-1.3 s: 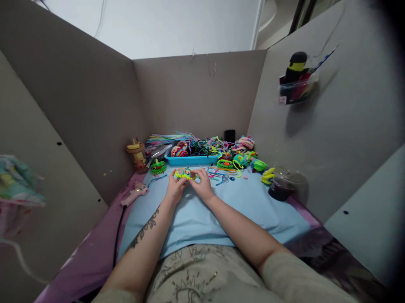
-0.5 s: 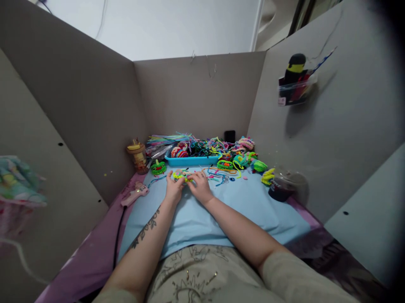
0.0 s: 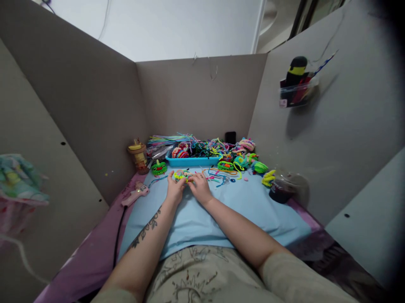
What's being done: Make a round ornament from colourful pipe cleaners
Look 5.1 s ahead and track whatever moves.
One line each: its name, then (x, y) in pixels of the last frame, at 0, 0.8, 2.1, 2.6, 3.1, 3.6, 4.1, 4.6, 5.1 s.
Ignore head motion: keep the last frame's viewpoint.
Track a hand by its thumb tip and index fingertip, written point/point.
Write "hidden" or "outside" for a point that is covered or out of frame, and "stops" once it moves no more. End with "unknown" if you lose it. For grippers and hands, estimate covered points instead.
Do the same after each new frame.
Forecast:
left hand: (186, 178)/(175, 171) (187, 178)/(175, 171) (187, 179)/(174, 170) (191, 181)/(177, 169) (179, 176)/(186, 176) stops
right hand: (188, 181)/(187, 182) (194, 177)/(192, 177) (193, 180)/(191, 173) (192, 181)/(190, 174) (195, 183)/(190, 176) (195, 183)/(190, 177) (194, 184)/(188, 178) stops

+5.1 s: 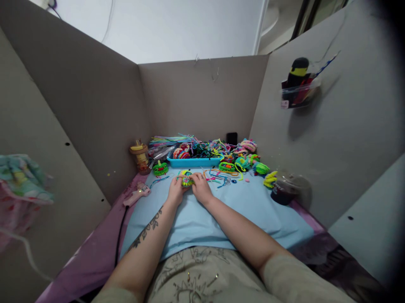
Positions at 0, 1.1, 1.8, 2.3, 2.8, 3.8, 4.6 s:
left hand: (185, 177)/(185, 176) (181, 175)/(184, 175) (184, 176)/(181, 176) (185, 177)/(184, 175) (179, 180)/(177, 174) (186, 187)/(183, 174) (180, 180)/(173, 170)
right hand: (195, 184)/(188, 178) (197, 183)/(190, 176) (196, 183)/(189, 177) (197, 183)/(191, 176) (194, 184)/(188, 180) (188, 185)/(185, 179) (207, 173)/(204, 173)

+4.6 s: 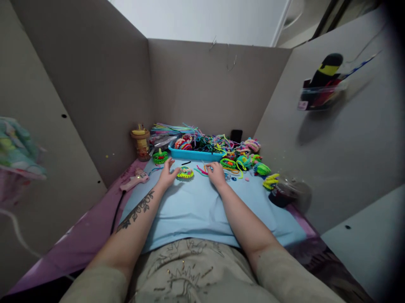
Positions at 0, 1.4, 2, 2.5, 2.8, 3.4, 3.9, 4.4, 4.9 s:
long pink pipe cleaner: (204, 172) (211, 152) (221, 160) (210, 158) (208, 173) (194, 185) (189, 190) stops
left hand: (180, 170)/(174, 160) (194, 170)/(198, 169) (185, 164)/(191, 158) (193, 159)/(195, 157) (202, 170)/(198, 169) (179, 186)/(181, 187) (182, 186)/(185, 187) (186, 178)/(188, 177) (182, 178)/(183, 183)
right hand: (208, 167)/(204, 167) (231, 155)/(235, 153) (228, 159)/(230, 158) (211, 156)/(213, 159) (200, 164)/(202, 168) (200, 174)/(196, 174) (189, 183)/(185, 185) (189, 171)/(189, 175) (190, 177)/(187, 176)

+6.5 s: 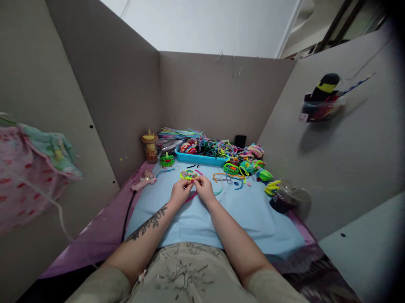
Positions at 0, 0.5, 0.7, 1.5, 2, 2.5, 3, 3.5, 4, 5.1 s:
left hand: (192, 184)/(193, 186) (190, 181)/(192, 182) (193, 182)/(193, 182) (189, 183)/(193, 183) (191, 183)/(191, 183) (192, 181)/(189, 179) (184, 176)/(182, 175) (189, 179)/(188, 180) (192, 182)/(192, 186) (188, 179)/(185, 177)
right hand: (195, 180)/(194, 182) (194, 180)/(191, 180) (194, 180)/(191, 180) (192, 183)/(195, 183) (192, 180)/(192, 183) (195, 179)/(193, 180) (191, 184)/(189, 187) (192, 181)/(193, 183) (197, 179)/(195, 181) (189, 185)/(189, 189)

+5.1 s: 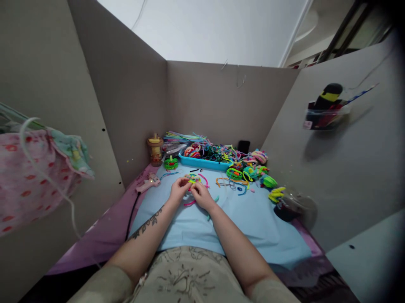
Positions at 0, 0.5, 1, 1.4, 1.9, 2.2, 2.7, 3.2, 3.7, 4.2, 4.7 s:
left hand: (192, 183)/(189, 181) (195, 186)/(193, 183) stops
right hand: (193, 189)/(192, 192) (197, 183)/(197, 186) (198, 182)/(198, 185) (199, 182)/(199, 185) (198, 183)/(197, 186) (197, 185)/(195, 187) (197, 186)/(195, 188) (198, 186)/(193, 183) (197, 185)/(193, 183) (194, 186)/(192, 185) (193, 185)/(193, 187)

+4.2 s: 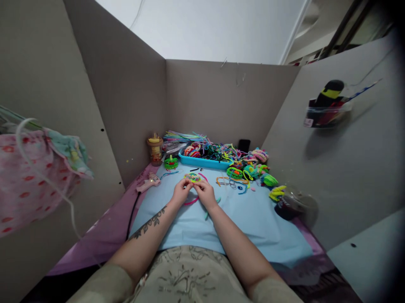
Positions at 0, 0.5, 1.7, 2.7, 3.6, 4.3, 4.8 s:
left hand: (193, 184)/(193, 185) (193, 185)/(194, 185) (195, 183)/(194, 188) (193, 184)/(193, 187) (194, 185)/(192, 185) (195, 185)/(197, 183) (182, 177)/(183, 182)
right hand: (194, 185)/(192, 184) (193, 184)/(193, 186) (196, 185)/(192, 184) (195, 185)/(193, 186) (195, 185)/(194, 187) (196, 183)/(196, 186) (191, 191)/(189, 193)

